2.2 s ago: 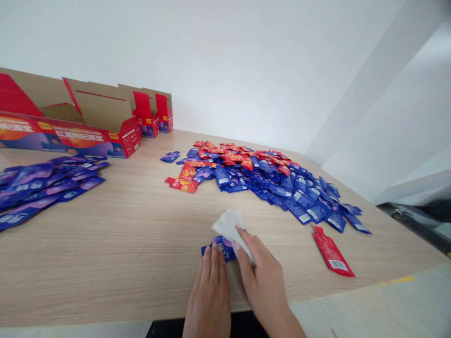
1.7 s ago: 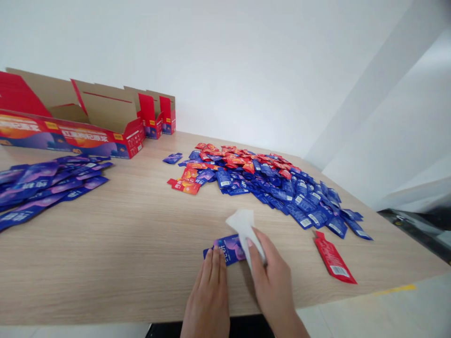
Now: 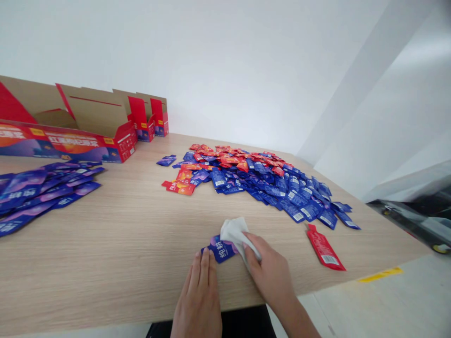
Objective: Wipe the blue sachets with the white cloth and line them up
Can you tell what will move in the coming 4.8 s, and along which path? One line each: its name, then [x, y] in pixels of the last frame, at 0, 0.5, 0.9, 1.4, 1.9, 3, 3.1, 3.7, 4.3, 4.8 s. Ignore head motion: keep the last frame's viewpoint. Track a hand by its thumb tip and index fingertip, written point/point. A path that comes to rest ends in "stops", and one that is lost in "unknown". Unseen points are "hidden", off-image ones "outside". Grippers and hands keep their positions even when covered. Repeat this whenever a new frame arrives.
white cloth: [237, 234] [236, 230] [218, 238] [223, 235] [240, 230] [250, 224] [237, 227] [224, 231] [245, 222] [248, 223]
right hand: [249, 245]/[242, 235] [247, 241]/[240, 231] [233, 253]/[223, 241] [237, 248]/[228, 236] [249, 240]/[243, 231] [257, 233]/[252, 226] [242, 241]/[235, 226] [237, 246]/[228, 233] [253, 234]/[247, 226] [256, 234]/[250, 226]

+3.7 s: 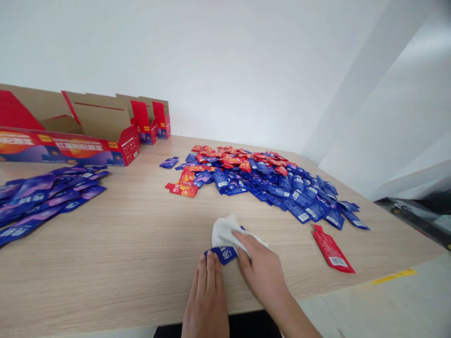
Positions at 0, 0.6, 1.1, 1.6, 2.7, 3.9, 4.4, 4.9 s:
white cloth: [228, 233] [250, 224] [252, 224] [250, 223] [234, 227] [273, 240] [229, 240] [222, 242]
blue sachet: [225, 253] [232, 244] [233, 245] [233, 244] [227, 250] [232, 251] [224, 260] [224, 259]
left hand: [211, 291]/[217, 259] [214, 288]/[217, 260] [212, 290]/[218, 260] [215, 290]/[219, 260] [217, 287]/[219, 260] [213, 241]/[219, 236] [219, 287]/[221, 260] [216, 288]/[218, 262]
right hand: [241, 248]/[232, 234] [258, 236]/[251, 227] [261, 235]/[254, 227] [259, 234]/[253, 227] [242, 243]/[235, 228] [276, 233]/[271, 229] [247, 255]/[235, 241] [231, 259]/[220, 245]

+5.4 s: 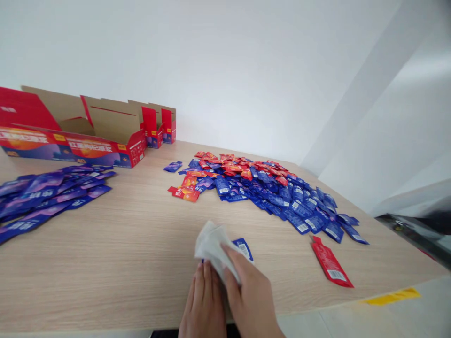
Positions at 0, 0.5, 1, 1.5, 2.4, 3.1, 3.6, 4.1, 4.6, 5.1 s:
white cloth: [214, 246] [235, 236] [234, 239] [228, 242] [235, 237] [251, 232] [256, 231] [251, 231] [224, 242] [217, 248]
blue sachet: [241, 250] [224, 258] [226, 260] [223, 261] [225, 259] [232, 254] [231, 253] [231, 254] [223, 261] [240, 246]
right hand: [231, 264]/[223, 246] [247, 256]/[241, 239] [244, 257]/[237, 241] [243, 258]/[235, 241] [247, 255]/[239, 239] [260, 244]/[254, 236] [263, 239]/[258, 234] [258, 240]/[251, 233] [237, 259]/[229, 241] [236, 262]/[226, 245]

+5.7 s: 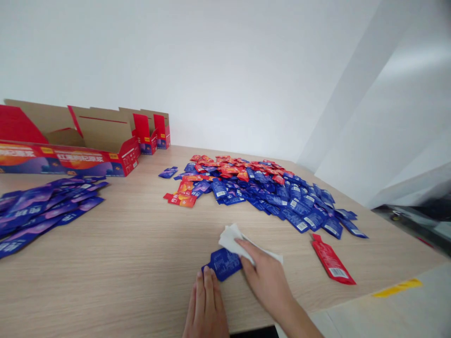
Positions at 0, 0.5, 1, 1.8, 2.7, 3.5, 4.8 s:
white cloth: [235, 241] [246, 238] [246, 237] [225, 248] [238, 235] [227, 243] [253, 241]
blue sachet: [225, 263] [230, 259] [231, 258] [223, 265] [228, 258] [223, 262] [60, 229]
left hand: [212, 304]/[213, 274] [212, 306]/[214, 275] [214, 302]/[215, 275] [213, 305]/[215, 275] [215, 304]/[215, 275] [215, 302]/[215, 277] [67, 221]/[51, 219]
right hand: [246, 257]/[236, 242] [255, 248]/[247, 240] [255, 244]/[250, 240] [244, 257]/[233, 244] [248, 247]/[241, 240] [242, 252]/[234, 244] [258, 243]/[256, 238]

